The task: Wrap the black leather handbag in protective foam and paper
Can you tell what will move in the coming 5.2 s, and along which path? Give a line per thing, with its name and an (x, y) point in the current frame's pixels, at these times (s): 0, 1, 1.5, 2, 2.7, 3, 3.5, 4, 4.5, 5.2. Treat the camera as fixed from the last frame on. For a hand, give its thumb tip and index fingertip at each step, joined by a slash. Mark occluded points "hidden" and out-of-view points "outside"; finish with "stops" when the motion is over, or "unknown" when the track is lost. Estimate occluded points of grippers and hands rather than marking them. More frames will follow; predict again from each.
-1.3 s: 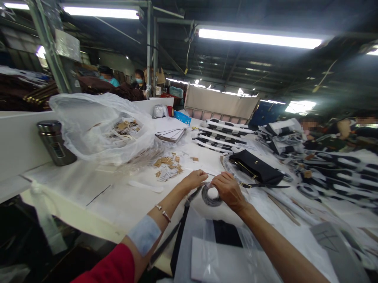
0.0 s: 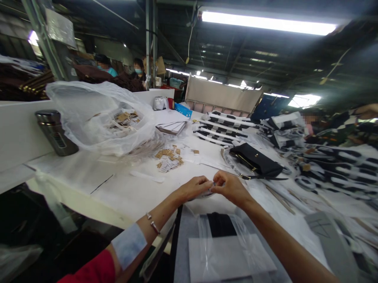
foam-wrapped black handbag: (227, 248) (227, 248) (227, 248) (227, 248) (227, 248) (227, 248) (227, 248) (227, 248) (227, 248) (218, 251)
coiled paper-wrapped strap: (210, 191) (204, 193) (207, 194) (203, 193) (206, 198) (205, 197) (206, 201) (204, 198) (204, 189) (204, 189)
left hand: (213, 185)/(210, 189) (211, 189)/(206, 191) (214, 193)/(209, 193) (210, 191)/(207, 191) (207, 195)/(208, 196) (208, 194)/(208, 196) (211, 199)/(209, 198) (208, 199)/(203, 182) (188, 173)/(182, 163) (169, 241)/(167, 216)
right hand: (212, 189)/(215, 184) outside outside outside (208, 194)/(213, 190) (206, 192)/(212, 194) (207, 195)/(213, 198) (210, 196)/(203, 193) (216, 178)/(215, 165) (259, 240)/(253, 227)

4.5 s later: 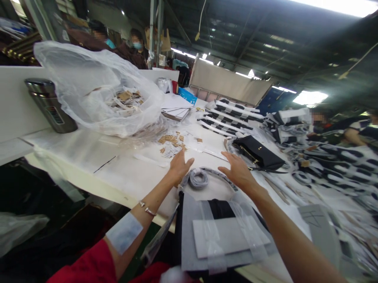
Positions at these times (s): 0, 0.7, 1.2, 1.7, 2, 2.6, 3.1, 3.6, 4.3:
foam-wrapped black handbag: (223, 231) (219, 232) (222, 233) (230, 219) (229, 218) (226, 217) (231, 222) (225, 217) (217, 216)
left hand: (192, 159)/(186, 150) (174, 221)/(171, 199) (182, 239)/(175, 218) (198, 214)/(185, 193) (206, 230)/(207, 194) (200, 228)/(206, 201) (197, 234)/(212, 215) (199, 233)/(208, 218) (202, 238)/(209, 224)
right hand: (220, 167)/(220, 154) (257, 224)/(251, 213) (258, 226)/(250, 212) (262, 225)/(255, 214) (244, 234)/(247, 213) (238, 239)/(241, 217) (253, 265)/(234, 252) (236, 229)/(225, 229) (233, 221)/(225, 227)

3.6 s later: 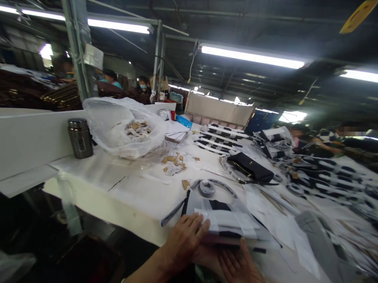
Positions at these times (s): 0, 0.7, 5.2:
right hand: (236, 236)/(228, 240) (232, 228)/(227, 236) (244, 181)/(246, 179)

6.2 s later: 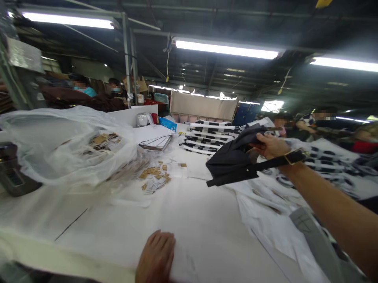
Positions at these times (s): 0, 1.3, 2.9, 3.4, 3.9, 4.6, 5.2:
black leather handbag with gold buckle: (236, 159) (211, 214) stops
white tissue paper sleeve: hidden hidden hidden hidden hidden (289, 236) (306, 243)
left hand: (170, 244)/(177, 240) (216, 246)/(213, 248) (212, 259)/(210, 258) (215, 260)/(213, 261) (215, 258)/(211, 260) (213, 258)/(211, 261) (214, 258)/(213, 265)
right hand: (254, 135)/(256, 137) (258, 266)/(250, 260) (336, 276)/(329, 275) outside unknown

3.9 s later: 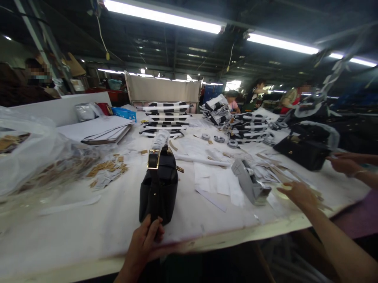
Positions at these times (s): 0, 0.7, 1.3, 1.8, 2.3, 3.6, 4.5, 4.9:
white tissue paper sleeve: hidden (226, 183) (232, 183) (225, 184) (227, 185) outside (135, 268) (128, 282)
left hand: (158, 219)/(161, 223) (157, 220)/(161, 223) (158, 220)/(161, 226) (156, 221)/(161, 225) (157, 222)/(161, 227) outside (125, 276)/outside outside

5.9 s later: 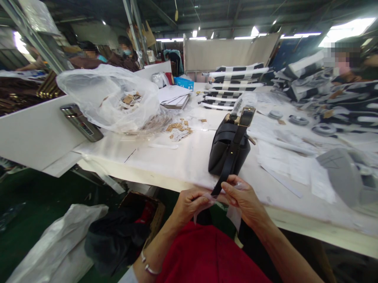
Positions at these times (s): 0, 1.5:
white tissue paper sleeve: (208, 204) (223, 174)
left hand: (210, 199)/(212, 200) (224, 161)/(218, 167)
right hand: (222, 183)/(223, 183) (242, 172)/(236, 174)

